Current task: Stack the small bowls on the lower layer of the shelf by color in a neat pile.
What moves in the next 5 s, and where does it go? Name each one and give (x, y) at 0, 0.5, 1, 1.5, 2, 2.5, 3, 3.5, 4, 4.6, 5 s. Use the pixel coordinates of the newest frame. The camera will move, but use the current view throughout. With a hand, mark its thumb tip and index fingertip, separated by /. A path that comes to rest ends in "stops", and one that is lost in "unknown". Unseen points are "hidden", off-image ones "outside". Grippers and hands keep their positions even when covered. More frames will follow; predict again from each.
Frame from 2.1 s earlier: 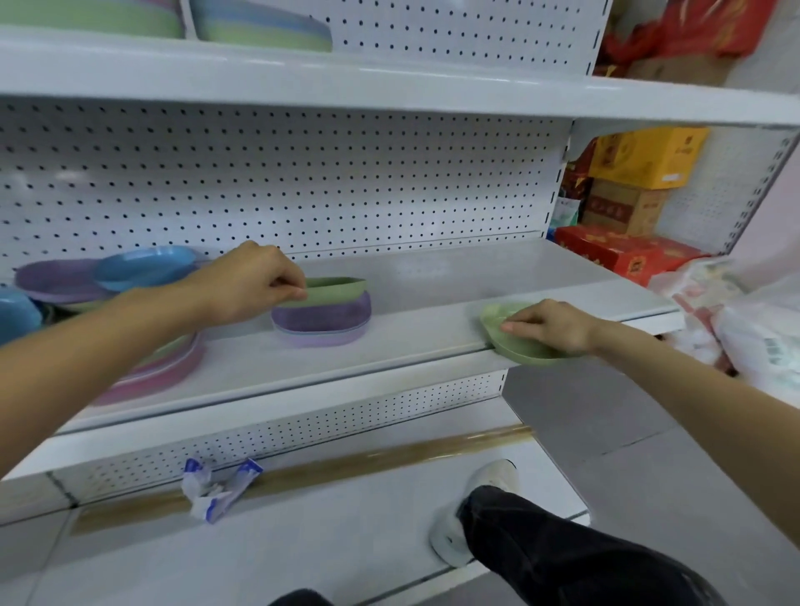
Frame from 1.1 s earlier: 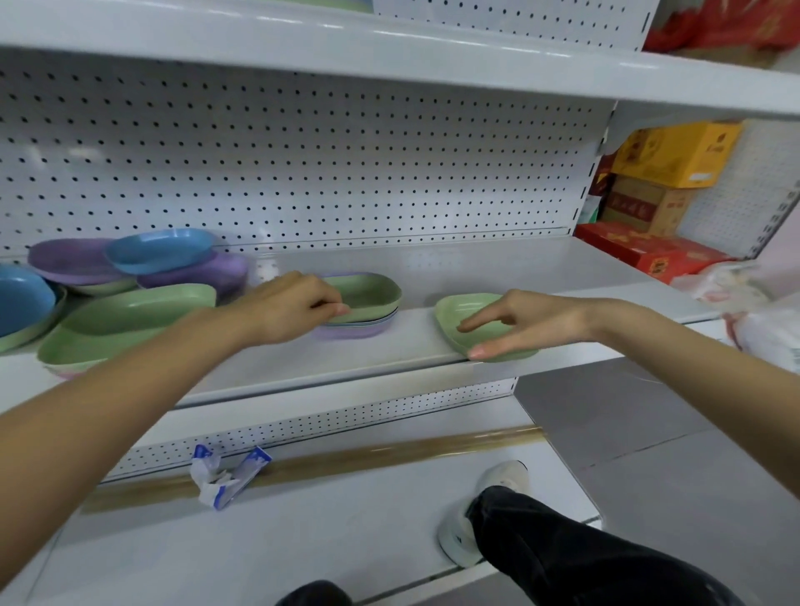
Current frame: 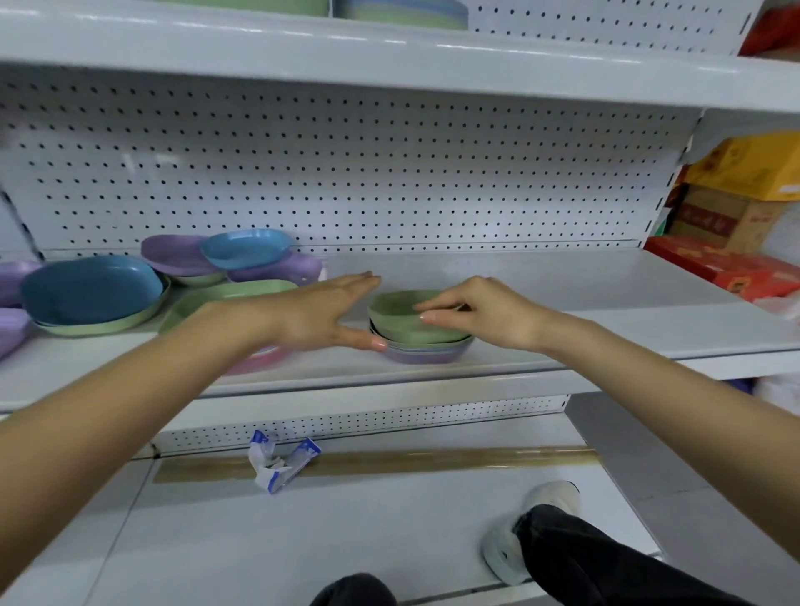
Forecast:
small green bowl: (416, 316) (420, 314) (426, 317) (424, 298) (424, 298) (424, 298) (424, 298) (424, 298) hidden hidden hidden
small lavender bowl: (422, 354) (427, 350) (430, 353) (442, 328) stops
small blue bowl: (246, 247) (246, 247) (246, 247) (246, 247) (236, 240) (240, 212) (382, 252) (423, 278) hidden hidden hidden
small purple bowl: (178, 254) (178, 254) (178, 254) (178, 254) (173, 244) (184, 243) (257, 223) (402, 244) (428, 275) (451, 279) (439, 274)
left hand: (386, 346)/(385, 274) (413, 355)/(414, 326) (417, 351)/(421, 321) (198, 254)/(213, 240) (159, 257)/(161, 258) (168, 241)/(168, 242) (240, 238)/(242, 234) (381, 260)/(386, 263) (413, 294)/(417, 268) (440, 309)/(411, 312) (286, 232)/(283, 232)
right hand: (422, 318)/(410, 310) (453, 347)/(450, 327) (453, 346)/(456, 345) (340, 249)/(344, 252) (262, 262)/(261, 254) (265, 225)/(268, 228) (406, 261)/(404, 270) (462, 227)/(451, 224) (451, 295)/(443, 277) (477, 303)/(473, 299) (351, 264)/(347, 261)

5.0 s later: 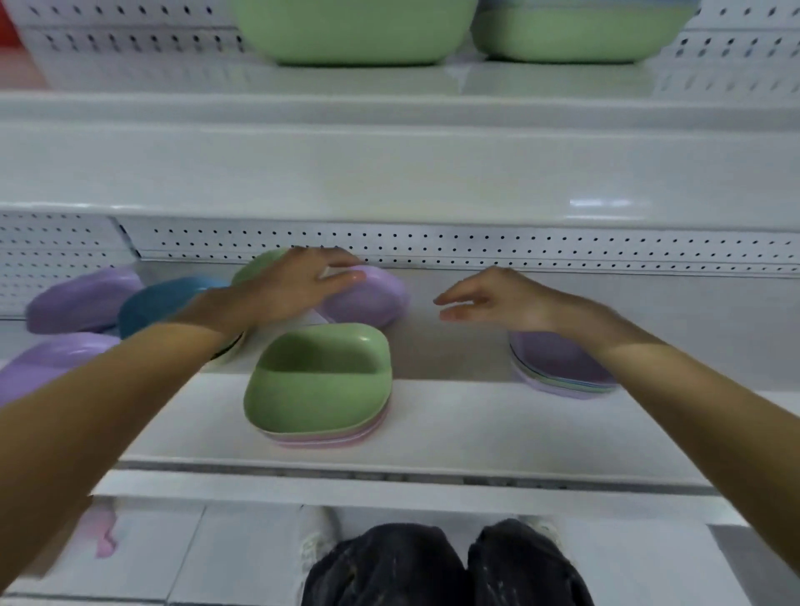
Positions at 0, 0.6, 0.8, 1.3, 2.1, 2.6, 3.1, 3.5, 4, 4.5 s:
small purple bowl: (365, 297) (370, 296) (390, 295) (492, 278) (589, 380) hidden hidden hidden hidden hidden
small green bowl: (260, 266) (278, 275) (282, 276) (384, 258) (591, 340) (550, 332) (552, 329) (553, 320) stops
purple bowl: (52, 362) (52, 362) (52, 362) (52, 362) (52, 362) (52, 362) (52, 362) (52, 362) (52, 362) (22, 383)
left hand: (370, 281)/(365, 268) (257, 300)/(264, 294) (265, 298)/(272, 299) (370, 257)/(376, 265) (618, 340)/(621, 351) (556, 375)/(540, 318) (562, 371)/(525, 319) (470, 319)/(461, 291) (43, 386)/(58, 350) (33, 425)/(49, 417)
right hand: (442, 317)/(435, 305) (408, 321)/(401, 318) (420, 314)/(415, 312) (516, 300)/(511, 301) (687, 327)/(665, 322) (590, 370)/(584, 306) (590, 369)/(584, 312) (524, 356)/(518, 279) (205, 367)/(221, 323) (169, 373)/(181, 350)

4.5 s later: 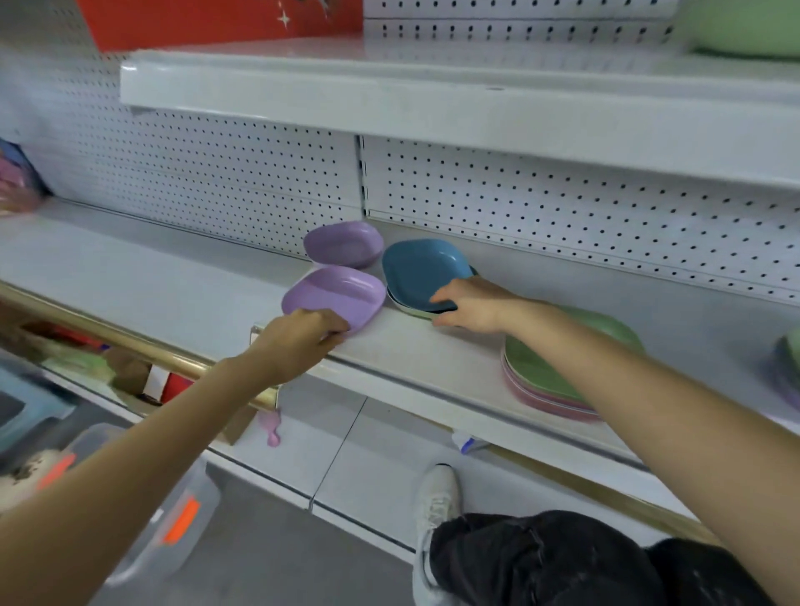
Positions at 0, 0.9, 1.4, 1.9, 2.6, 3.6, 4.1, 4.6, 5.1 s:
blue bowl: (426, 274) (421, 293) (557, 245) outside outside hidden hidden hidden hidden
purple bowl: (334, 299) (349, 293) (408, 247) (736, 309) outside outside outside outside outside
left hand: (343, 332)/(344, 329) (335, 311)/(335, 325) (398, 257)/(391, 269) (775, 351)/(765, 345) outside outside outside outside (519, 319)/(500, 291)
right hand: (432, 319)/(432, 302) (442, 322)/(441, 311) (572, 271)/(586, 269) outside outside outside outside outside (576, 343)/(566, 284)

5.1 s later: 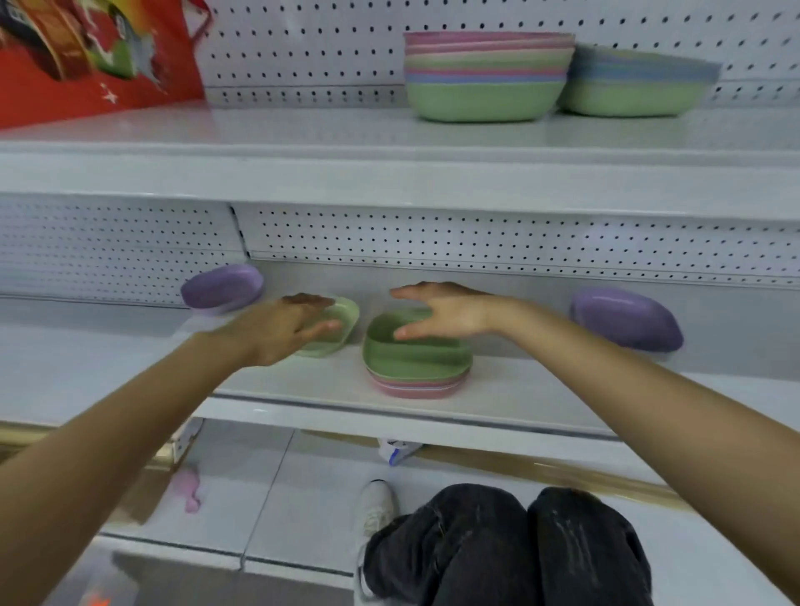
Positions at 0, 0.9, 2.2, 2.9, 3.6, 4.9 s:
green bowl: (325, 325) (281, 345) (409, 308) (618, 321) (604, 318) (603, 319)
left hand: (342, 323)/(339, 303) (243, 375)/(245, 367) (395, 327)/(367, 325) (615, 320)/(597, 322) (611, 334)/(598, 290) (518, 312)/(507, 263)
right hand: (390, 333)/(387, 288) (294, 375)/(298, 374) (453, 313)/(448, 313) (679, 338)/(679, 338) (631, 340)/(623, 300) (552, 332)/(547, 275)

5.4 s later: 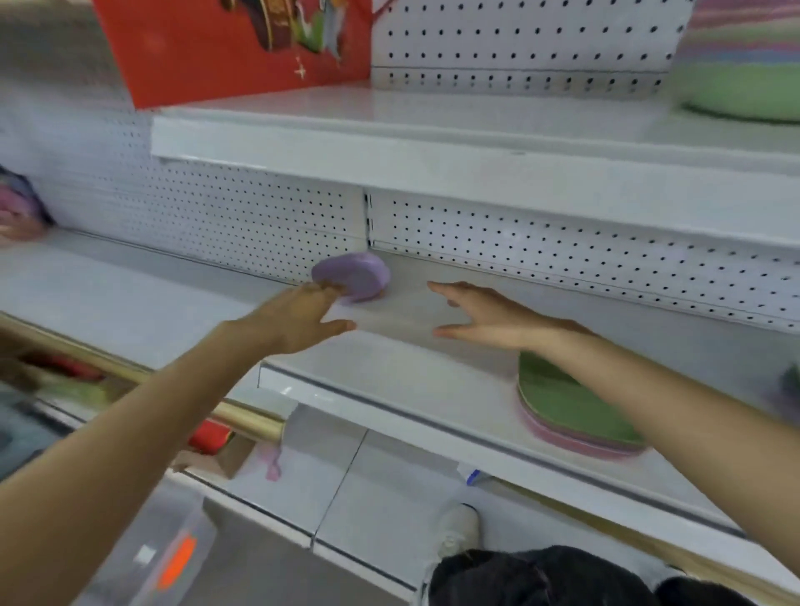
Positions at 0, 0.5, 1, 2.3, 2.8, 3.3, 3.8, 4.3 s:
purple bowl: (351, 275) (345, 274) (369, 331) outside outside outside outside outside
left hand: (355, 323)/(349, 288) (331, 304)/(329, 288) (343, 356)/(338, 354) outside outside outside outside outside
right hand: (431, 334)/(428, 283) (370, 297)/(373, 292) (398, 358)/(399, 358) outside outside outside outside outside

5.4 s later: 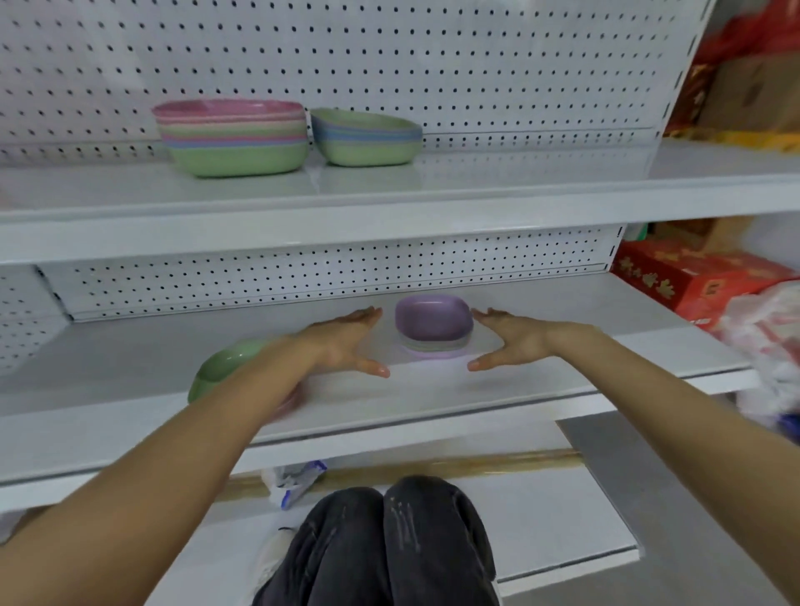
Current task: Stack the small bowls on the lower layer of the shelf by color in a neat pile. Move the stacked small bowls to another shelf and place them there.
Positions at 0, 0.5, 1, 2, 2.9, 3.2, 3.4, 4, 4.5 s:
stack of green and blue bowls: (366, 137) (366, 137) (366, 137) (392, 124) outside outside outside outside outside
left hand: (390, 373)/(379, 304) (344, 371)/(347, 272) (333, 165)/(313, 151) (371, 84)/(329, 98) outside outside outside outside outside
right hand: (466, 366)/(471, 305) (444, 370)/(434, 284) (446, 168)/(464, 143) (413, 87)/(413, 101) unknown

